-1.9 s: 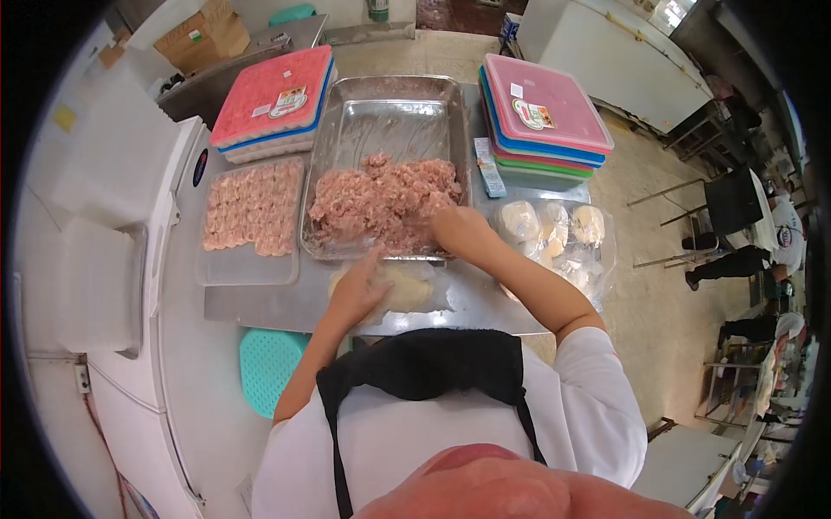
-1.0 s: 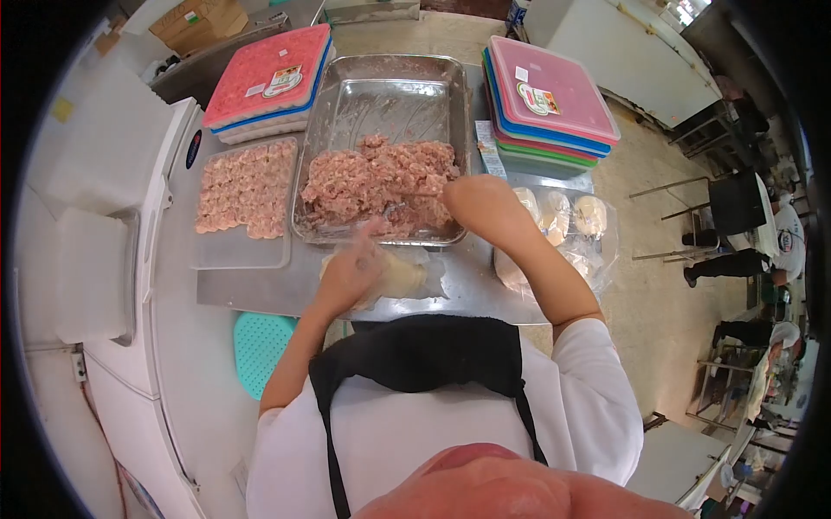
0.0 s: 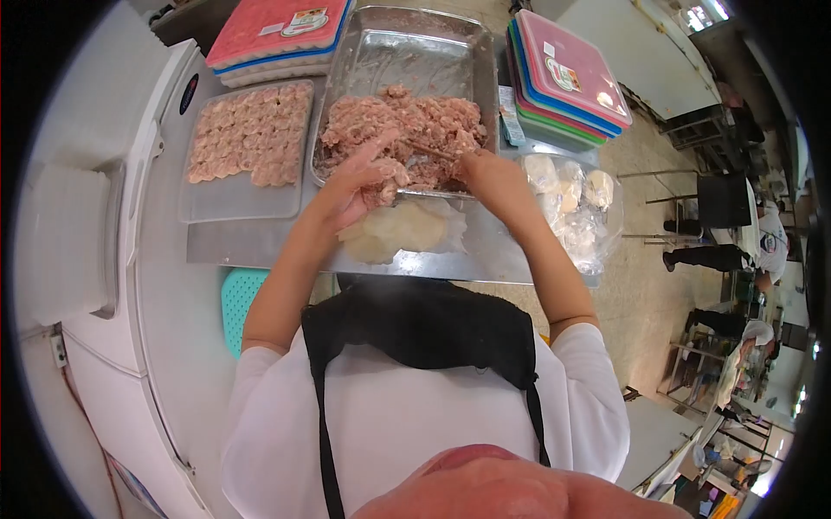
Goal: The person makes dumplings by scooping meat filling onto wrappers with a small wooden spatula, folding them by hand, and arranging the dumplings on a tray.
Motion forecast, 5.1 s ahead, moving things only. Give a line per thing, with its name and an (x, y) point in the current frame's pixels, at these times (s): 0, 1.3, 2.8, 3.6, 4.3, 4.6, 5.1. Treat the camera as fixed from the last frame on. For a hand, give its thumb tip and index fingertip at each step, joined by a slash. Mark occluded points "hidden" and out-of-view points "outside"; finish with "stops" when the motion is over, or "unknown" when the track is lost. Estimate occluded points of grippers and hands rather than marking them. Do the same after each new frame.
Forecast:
small wooden spatula: (432, 151) (416, 186) (386, 183) (409, 141) (462, 136) (451, 155) (461, 138)
round dumpling wrapper with filling: (379, 189) (271, 155) hidden hidden hidden hidden hidden
round dumpling wrapper with filling: hidden hidden (290, 132) (352, 136) (407, 113) (400, 144) (393, 131)
left hand: (383, 168)/(398, 136) (283, 153)/(273, 135) (258, 123)/(273, 111) (308, 104)/(355, 94) (425, 129)/(416, 83) (412, 158)/(412, 129) (415, 143)/(393, 110)
right hand: (463, 167)/(469, 168) (451, 190)/(456, 193) (414, 190)/(421, 193) (443, 169)/(440, 150) (496, 157)/(486, 151) (484, 169)/(470, 159) (489, 152)/(484, 144)

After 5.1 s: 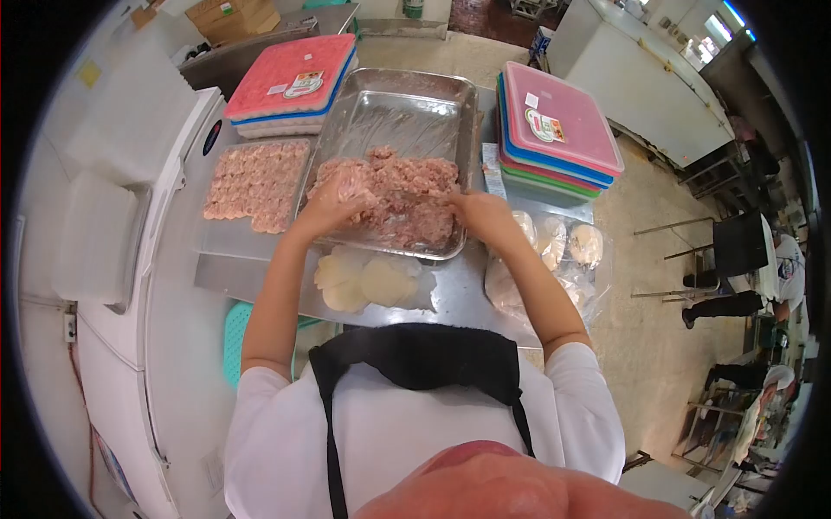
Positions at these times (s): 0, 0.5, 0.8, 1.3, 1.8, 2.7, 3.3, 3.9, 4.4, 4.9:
small wooden spatula: (426, 197) (395, 208) (412, 223) (248, 247) (323, 245) (385, 236) (432, 219) (400, 236) (371, 239) (352, 190)
round dumpling wrapper with filling: (353, 192) (337, 198) (300, 201) (230, 232) (227, 227) (231, 220) hidden hidden hidden hidden
round dumpling wrapper with filling: hidden hidden hidden hidden hidden hidden (380, 284) (346, 246) (293, 202) (316, 165)
left hand: (370, 204)/(357, 172) (351, 216)/(352, 189) (310, 214)/(312, 186) (242, 252)/(242, 227) (229, 241)/(225, 219) (243, 234)/(233, 207) (384, 296)/(387, 280) (336, 245)/(343, 242) (282, 198)/(290, 191) (279, 150)/(319, 139)
right hand: (453, 211)/(451, 203) (417, 222)/(419, 202) (430, 226)/(433, 213) (272, 271)/(277, 252) (335, 284)/(345, 271) (407, 267)/(415, 256) (451, 223)/(456, 225) (421, 250)/(425, 251) (395, 246)/(402, 250) (363, 215)/(374, 208)

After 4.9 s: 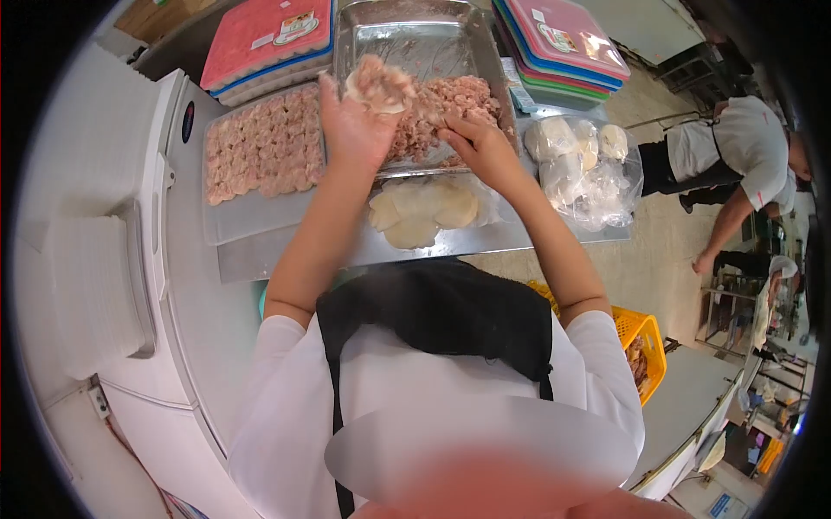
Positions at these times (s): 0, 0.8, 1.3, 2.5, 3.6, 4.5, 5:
small wooden spatula: (422, 110) (487, 115) (478, 133) (443, 128) (439, 183) (491, 156) (483, 160)
round dumpling wrapper with filling: (378, 88) (404, 94) (449, 127) (366, 132) (246, 188) hidden hidden
round dumpling wrapper with filling: hidden hidden hidden hidden hidden (415, 206) (397, 179)
left hand: (327, 79)/(374, 60) (422, 98)/(401, 68) (474, 145)/(466, 122) (398, 149)/(380, 121) (263, 193)/(239, 168) (426, 215)/(426, 199) (390, 172)/(381, 169)
right hand: (444, 134)/(449, 125) (515, 119)/(509, 125) (510, 137)/(495, 132) (493, 138)/(486, 118) (451, 217)/(451, 205) (516, 157)/(517, 159) (513, 159)/(517, 161)

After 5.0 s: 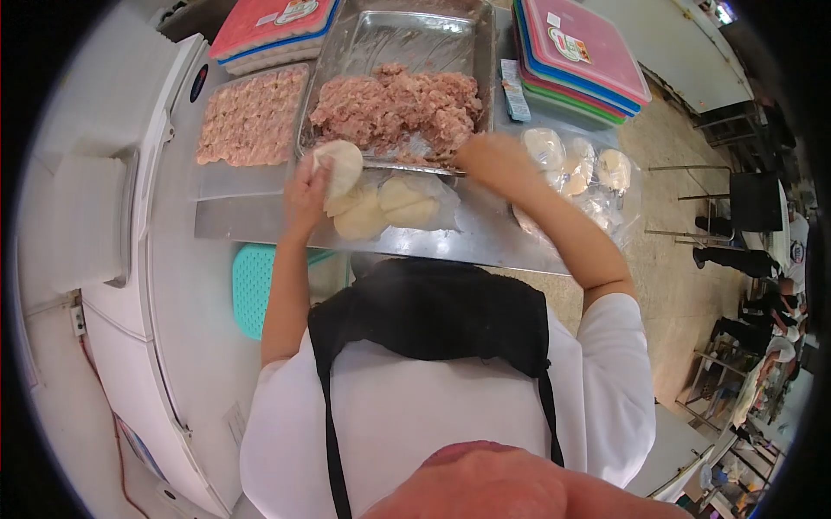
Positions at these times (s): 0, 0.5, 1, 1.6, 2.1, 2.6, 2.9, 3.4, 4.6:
small wooden spatula: (439, 161) (384, 155) (342, 116) (389, 126) (417, 98) (419, 121) (401, 105) (459, 126) (423, 103)
round dumpling wrapper with filling: (336, 167) (231, 171) (254, 147) (320, 108) (362, 76) (383, 110) (372, 99) (358, 113) (350, 114)
left hand: (326, 160)/(326, 155) (218, 165)/(226, 153) (250, 129)/(274, 115) (280, 79)/(338, 72) (377, 96)/(362, 51) (377, 132)/(377, 98) (377, 115)/(373, 100) (366, 120)/(350, 104) (364, 122)/(345, 109)
right hand: (469, 164)/(475, 166) (409, 169)/(414, 170) (357, 138)/(369, 154) (418, 152)/(427, 139) (452, 123)/(439, 134) (452, 132)/(440, 114) (451, 127)/(438, 115) (524, 78)/(519, 70) (444, 112)/(431, 88)

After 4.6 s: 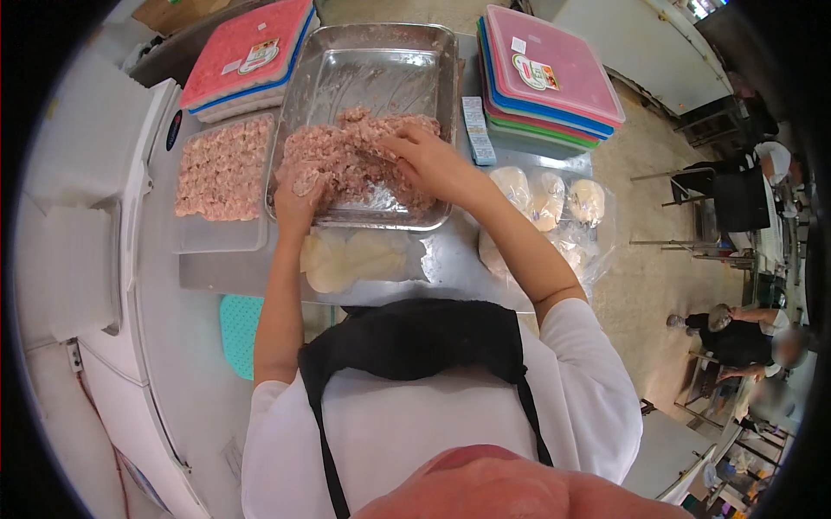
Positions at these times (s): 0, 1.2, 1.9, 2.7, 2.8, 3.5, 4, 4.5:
small wooden spatula: (383, 154) (271, 200) (332, 195) (414, 177) (415, 190) (403, 210) (411, 185) (388, 195)
round dumpling wrapper with filling: (306, 180) (193, 242) (177, 236) (171, 244) (171, 244) hidden hidden hidden
left hand: (325, 180)/(307, 167) (240, 234)/(234, 207) (197, 232)/(185, 213) (222, 240)/(215, 216) (273, 262)/(275, 240) (358, 261)/(356, 241) (363, 257)/(365, 244) (375, 268)/(374, 249)
right hand: (400, 168)/(385, 145) (252, 239)/(261, 215) (305, 253)/(307, 242) (413, 192)/(435, 191) (404, 206)/(424, 206) (410, 222)/(418, 222) (420, 185)/(427, 184) (391, 205)/(398, 204)

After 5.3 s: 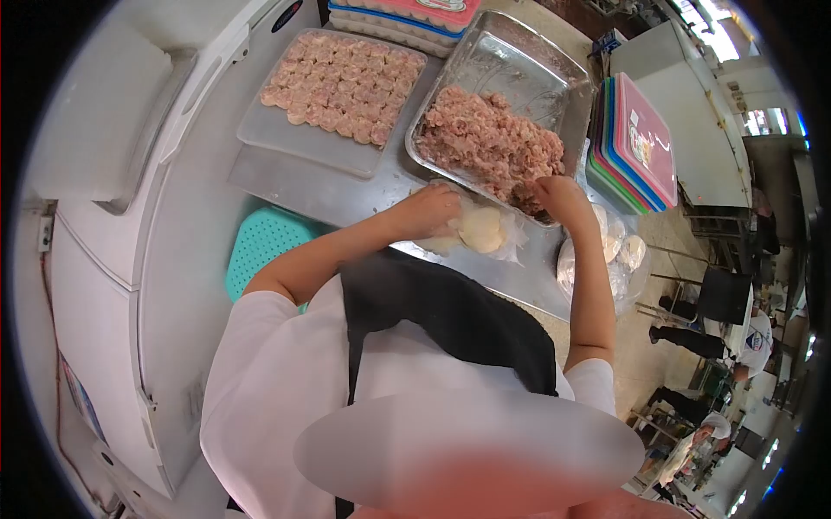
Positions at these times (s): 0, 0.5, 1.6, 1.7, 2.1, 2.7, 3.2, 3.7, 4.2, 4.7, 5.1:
small wooden spatula: (522, 189) (545, 166) (506, 194) (513, 195) (546, 167) (530, 206) (537, 171) (573, 195) (555, 171) (512, 169) (452, 175)
round dumpling wrapper with filling: (444, 210) (478, 179) (430, 125) (438, 135) (483, 137) (450, 144) (511, 151) (536, 159) (516, 144) (463, 146) (400, 131)
left hand: (451, 231)/(457, 217) (477, 170)/(484, 166) (394, 106)/(421, 96) (405, 115)/(435, 110) (439, 104)/(477, 101) (420, 120)/(452, 118) (484, 113)/(503, 118) (550, 183)/(554, 130) (533, 169)/(526, 131) (474, 178)/(487, 145) (409, 169)/(418, 133)
right hand: (531, 184)/(540, 191) (555, 176)/(539, 191) (532, 204)/(536, 213) (541, 202)/(541, 214) (571, 196)/(568, 183) (558, 213)/(557, 220) (570, 204)/(567, 187) (594, 205)/(586, 204) (584, 206)/(583, 189) (542, 214)/(546, 192) (474, 218)/(483, 190)

